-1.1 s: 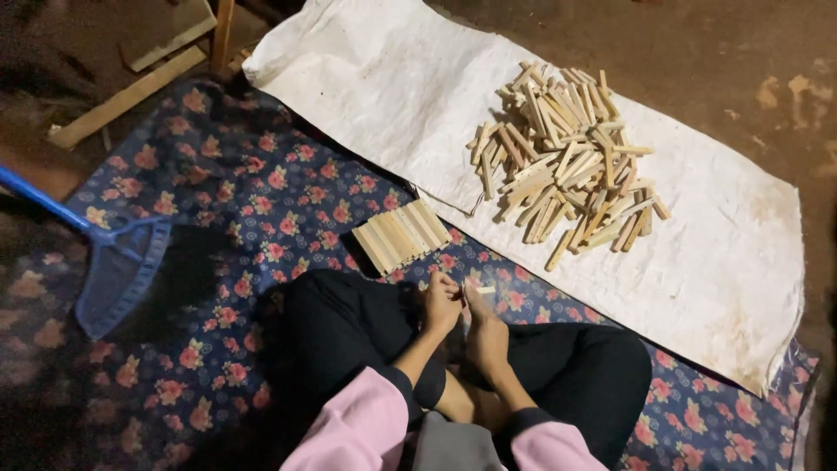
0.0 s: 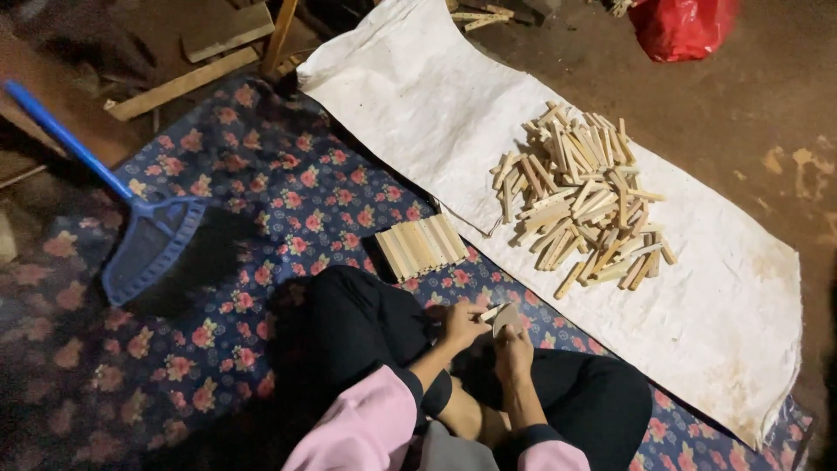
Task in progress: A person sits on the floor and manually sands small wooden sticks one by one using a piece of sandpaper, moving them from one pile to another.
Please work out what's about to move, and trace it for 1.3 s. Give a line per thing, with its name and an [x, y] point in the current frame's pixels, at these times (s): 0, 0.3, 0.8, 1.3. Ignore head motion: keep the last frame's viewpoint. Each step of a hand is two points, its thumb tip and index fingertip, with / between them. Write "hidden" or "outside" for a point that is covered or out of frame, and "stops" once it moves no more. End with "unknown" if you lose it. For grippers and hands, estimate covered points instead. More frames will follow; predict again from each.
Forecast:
small wooden stick: [489, 314] [483, 304] [395, 246] hidden
piece of sandpaper: [507, 321] [501, 307] [415, 250] [405, 249]
left hand: [491, 328]/[489, 311] [482, 318]/[486, 313] [409, 263]/[407, 257] [410, 254]/[405, 252]
right hand: [509, 323]/[523, 321] [504, 315]/[503, 306] [416, 252]/[415, 248] [406, 246]/[404, 244]

